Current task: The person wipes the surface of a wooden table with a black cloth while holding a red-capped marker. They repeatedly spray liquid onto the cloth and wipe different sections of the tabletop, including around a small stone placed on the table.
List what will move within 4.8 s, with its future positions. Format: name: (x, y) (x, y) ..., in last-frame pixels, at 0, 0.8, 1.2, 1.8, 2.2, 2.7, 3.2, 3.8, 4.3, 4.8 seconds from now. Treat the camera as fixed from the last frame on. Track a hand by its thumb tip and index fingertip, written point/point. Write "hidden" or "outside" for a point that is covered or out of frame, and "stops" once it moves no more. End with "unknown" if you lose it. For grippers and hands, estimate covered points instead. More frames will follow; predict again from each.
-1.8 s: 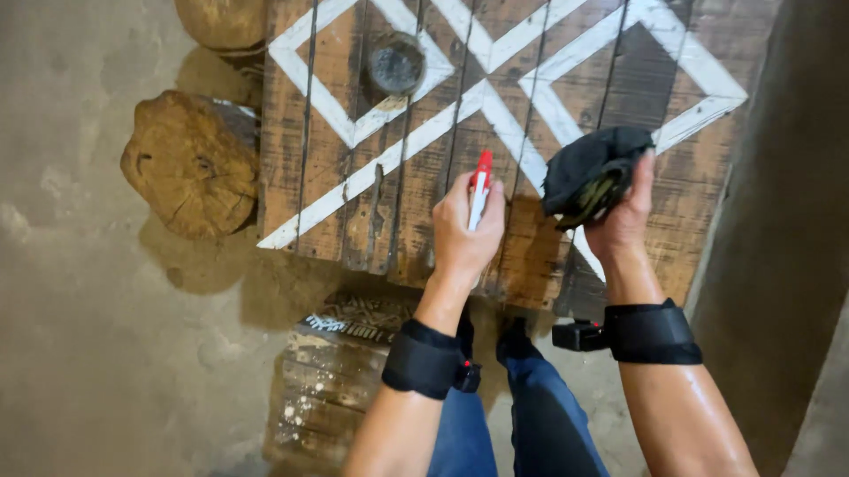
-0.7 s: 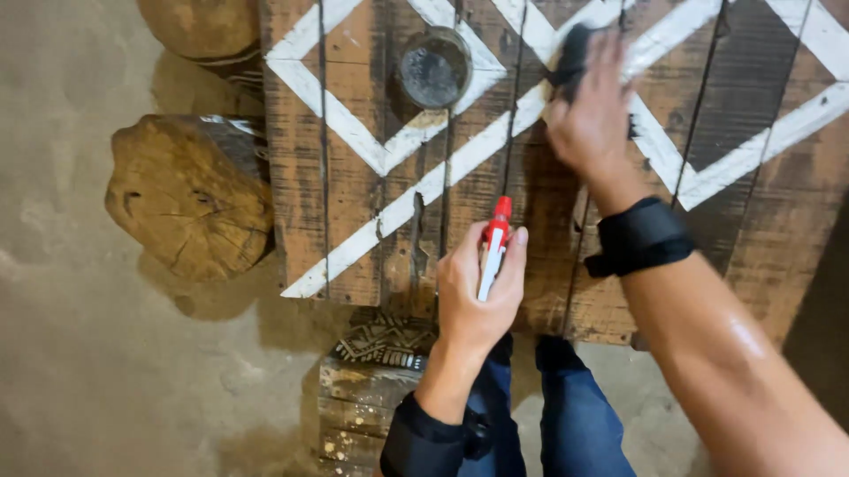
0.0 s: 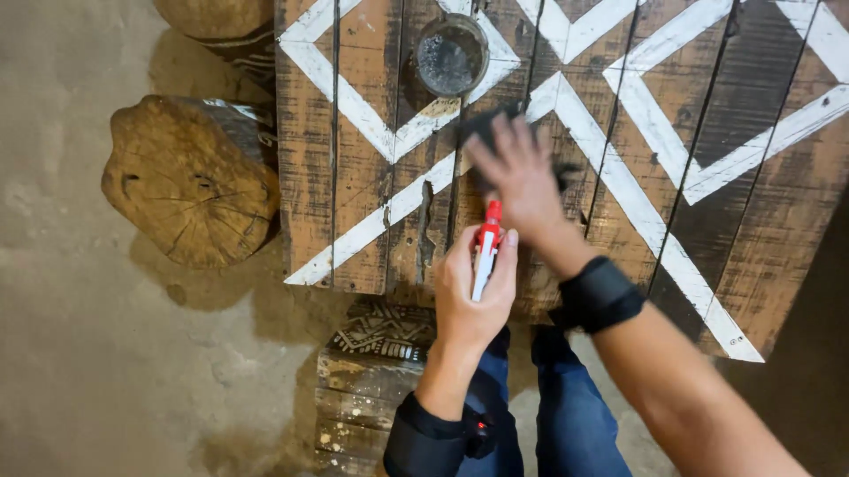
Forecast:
white spray bottle with red nozzle: (487, 253) (506, 307) (517, 314) (701, 188) (724, 147) (750, 122) (718, 117) (693, 163) (693, 228) (695, 272)
black and olive green cloth: (511, 148) (659, 179) (497, 237) (782, 191) outside (679, 98) (742, 60) (733, 105) (636, 183) (742, 228)
left hand: (512, 236)/(500, 244) (532, 294)/(522, 287) (543, 301)/(532, 288) (746, 199)/(715, 182) (766, 151)/(720, 154) (795, 117)/(760, 116) (762, 106)/(733, 112) (735, 158)/(706, 161) (732, 226)/(708, 216) (736, 271)/(708, 266)
right hand: (487, 189)/(474, 134) (633, 213)/(665, 167) (499, 272)/(484, 244) (787, 210)/(818, 164) (839, 161)/outside (637, 150)/(655, 91) (691, 114)/(716, 42) (714, 146)/(720, 104) (617, 222)/(619, 187) (692, 252)/(740, 213)

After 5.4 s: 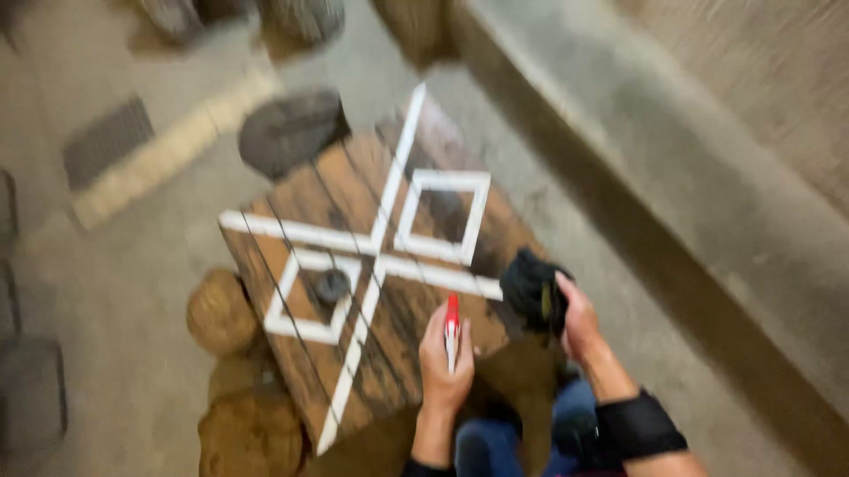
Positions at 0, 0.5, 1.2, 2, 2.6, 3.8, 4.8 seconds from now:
white spray bottle with red nozzle: (452, 335) (580, 337) (750, 271) (745, 176) (803, 92) (538, 38) outside
black and olive green cloth: (533, 291) (673, 265) (744, 236) (848, 171) (841, 56) outside outside
left hand: (466, 323)/(456, 302) (600, 330)/(590, 301) (771, 257)/(771, 236) (791, 196)/(767, 152) outside/(832, 48) (558, 28)/(536, 9) outside
right hand: (557, 275)/(531, 264) (695, 278)/(667, 231) (795, 225)/(755, 211) outside/(833, 127) outside outside outside/(443, 1)

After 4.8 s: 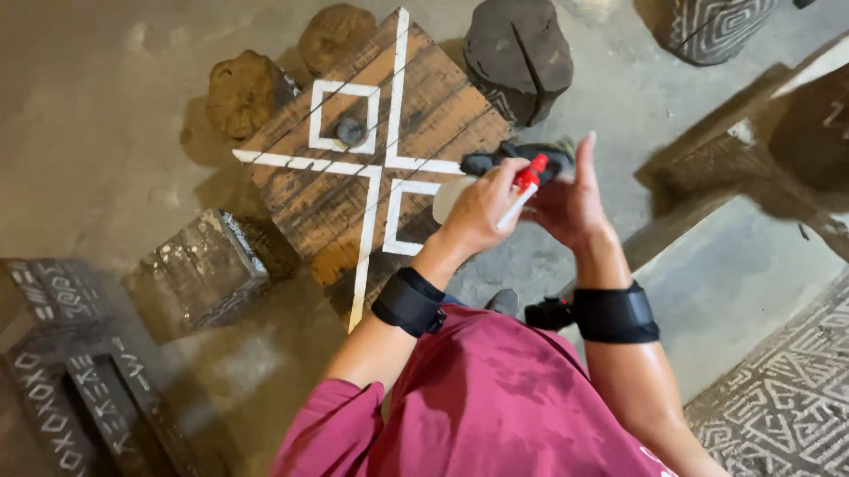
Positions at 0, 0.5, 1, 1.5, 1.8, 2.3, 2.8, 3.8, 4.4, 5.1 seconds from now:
white spray bottle with red nozzle: (515, 199) (439, 202) (372, 199) (414, 205) (437, 210) (419, 204) (458, 175) (425, 157) (416, 166) (389, 188)
black and olive green cloth: (524, 159) (524, 159) (531, 145) (533, 110) (517, 132) (520, 121) (463, 146) (478, 145) (471, 108) (396, 150)
left hand: (521, 191)/(523, 162) (449, 206)/(451, 181) (385, 193)/(383, 182) (427, 196)/(421, 182) (450, 202)/(443, 191) (433, 198)/(427, 188) (469, 175)/(461, 166) (431, 148)/(428, 151) (423, 154)/(420, 167) (395, 176)/(391, 178)
right hand: (588, 135)/(510, 165) (529, 164)/(521, 161) (547, 134)/(525, 132) (548, 97)/(518, 99) (531, 113)/(502, 119) (543, 104)/(511, 97) (484, 129)/(455, 138) (487, 137)/(471, 143) (468, 117)/(468, 111) (409, 164)/(397, 141)

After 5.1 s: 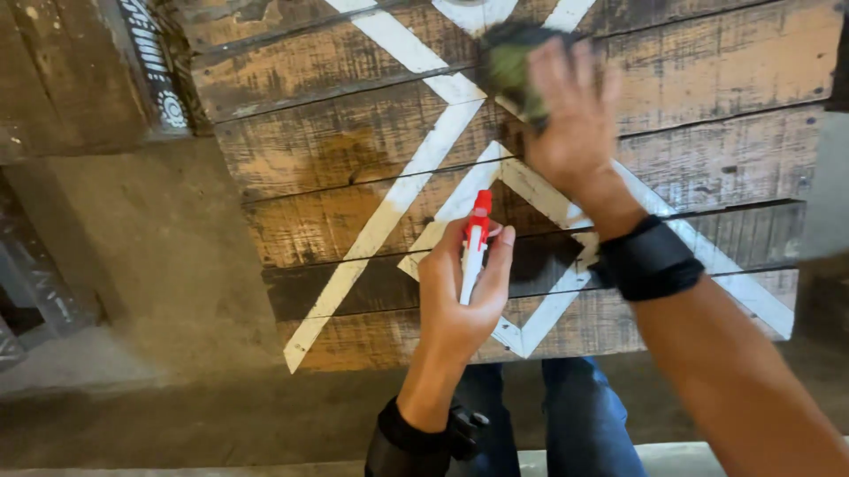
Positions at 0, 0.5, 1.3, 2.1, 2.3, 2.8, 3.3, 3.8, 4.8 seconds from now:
white spray bottle with red nozzle: (475, 248) (452, 254) (525, 303) (673, 275) (716, 224) (732, 174) (652, 174) (566, 252) (472, 302)
black and olive green cloth: (524, 72) (455, 126) (604, 102) outside outside (813, 77) (716, 50) (700, 86) (620, 194)
left hand: (508, 233)/(492, 220) (483, 238)/(471, 232) (558, 291)/(548, 282) (714, 267)/(694, 249) (765, 228)/(724, 216) (775, 178)/(731, 176) (701, 169)/(673, 158) (606, 236)/(594, 226) (498, 307)/(474, 301)
right hand: (528, 120)/(540, 49) (468, 176)/(440, 124) (594, 150)/(597, 97) outside outside (782, 98)/(817, 74) (702, 105)/(719, 34) (686, 145)/(692, 83) (562, 222)/(604, 177)

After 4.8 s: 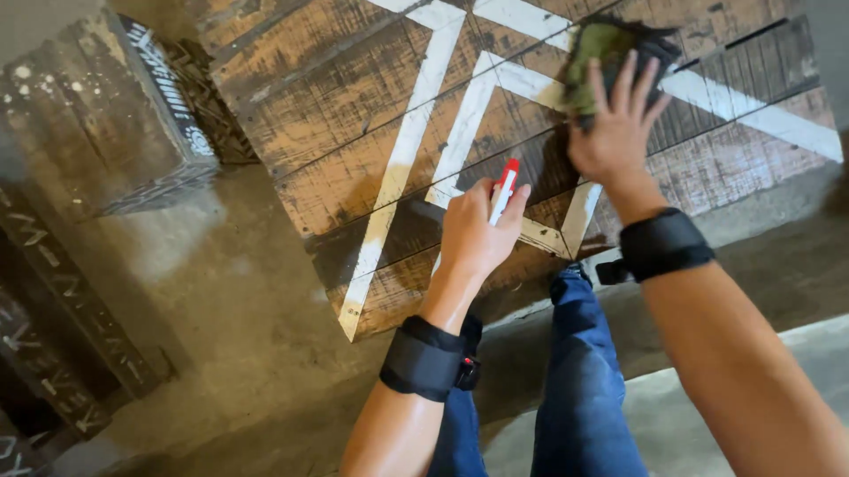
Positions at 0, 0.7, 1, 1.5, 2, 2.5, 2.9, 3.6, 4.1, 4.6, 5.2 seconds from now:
white spray bottle with red nozzle: (501, 196) (424, 236) (412, 244) (484, 253) (533, 231) (633, 164) (719, 91) (659, 122) (664, 155) (622, 204) (666, 206)
black and olive green cloth: (616, 69) (497, 68) (484, 144) (515, 169) (554, 158) (755, 110) outside outside (757, 52) (658, 121) (687, 141)
left hand: (527, 189)/(503, 198) (449, 223)/(439, 226) (442, 234)/(431, 224) (513, 249)/(506, 234) (560, 229)/(553, 220) (671, 164)/(647, 150) (771, 87)/(725, 85) (704, 108)/(674, 110) (706, 150)/(683, 148) (659, 202)/(642, 200) (706, 209)/(684, 206)
right hand: (570, 120)/(595, 58) (474, 127)/(459, 75) (512, 182)/(479, 150) (505, 234)/(501, 185) (553, 221)/(545, 166) (771, 125)/(758, 107) (830, 49)/outside (701, 18)/outside (713, 105)/(746, 44) (646, 179)/(664, 129) (686, 197)/(695, 147)

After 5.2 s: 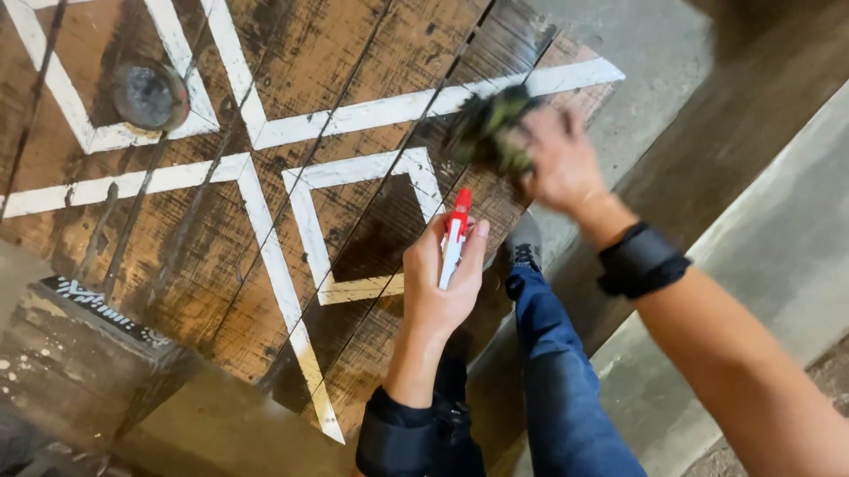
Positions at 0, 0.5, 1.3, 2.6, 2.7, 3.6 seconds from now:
white spray bottle with red nozzle: (454, 240) (486, 224) (326, 366) (265, 415) (265, 413) (351, 370)
black and olive green cloth: (494, 130) (512, 142) (520, 172) (316, 218) (302, 221) (407, 253)
left hand: (483, 226)/(472, 228) (517, 213)/(501, 212) (343, 356)/(339, 344) (273, 403)/(273, 393) (272, 402)/(274, 399) (367, 368)/(361, 354)
right hand: (528, 172)/(501, 132) (540, 197)/(528, 151) (536, 174)/(532, 149) unknown

